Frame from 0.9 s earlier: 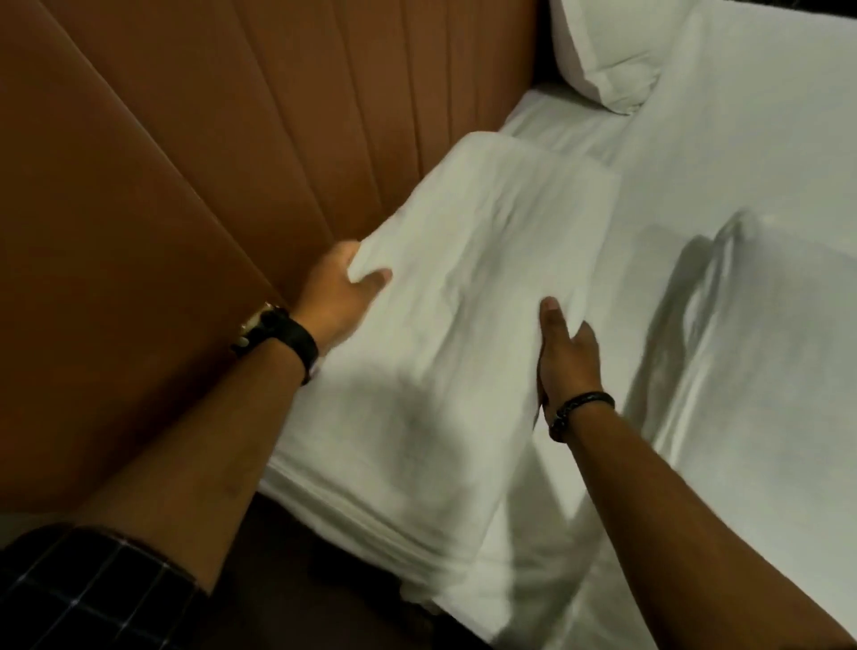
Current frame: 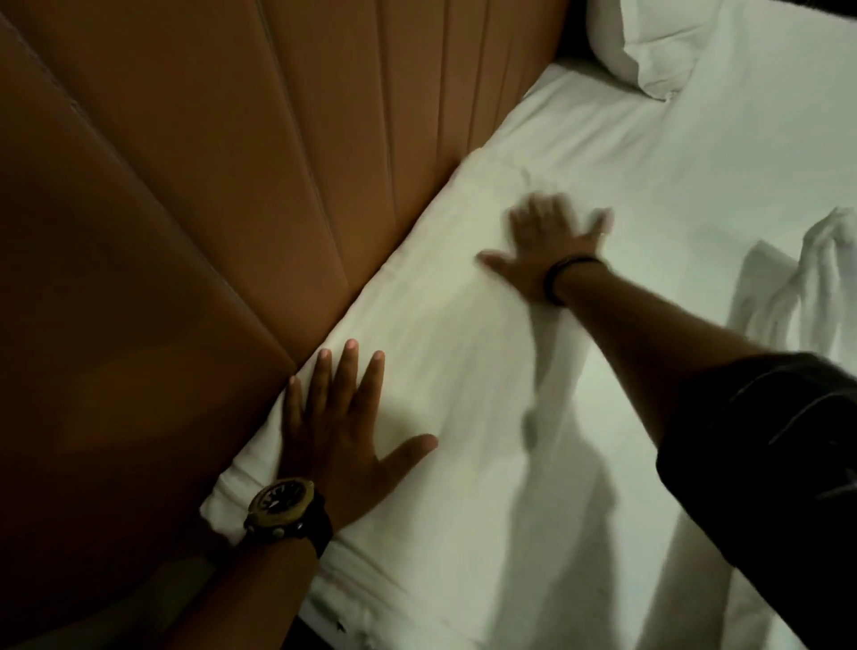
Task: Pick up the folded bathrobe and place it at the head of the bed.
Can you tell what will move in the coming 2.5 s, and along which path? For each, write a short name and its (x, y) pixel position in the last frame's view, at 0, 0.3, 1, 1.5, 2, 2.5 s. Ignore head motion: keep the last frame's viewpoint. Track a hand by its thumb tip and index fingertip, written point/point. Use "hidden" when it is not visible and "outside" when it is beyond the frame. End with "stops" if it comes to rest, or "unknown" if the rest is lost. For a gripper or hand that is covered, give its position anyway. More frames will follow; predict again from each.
folded white bathrobe: (408, 382) (447, 359) (447, 359) (447, 359) hidden hidden
white striped pillow: (823, 295) (823, 295) outside outside (469, 373) (490, 379)
left hand: (432, 432)/(379, 353) (487, 416)/(417, 360) outside/(819, 546) (850, 435)/(803, 436) (495, 299)/(396, 236) (508, 336)/(412, 258)
right hand: (480, 257)/(512, 207) (605, 296)/(661, 261) outside outside (690, 363)/(693, 392) (715, 390)/(747, 414)

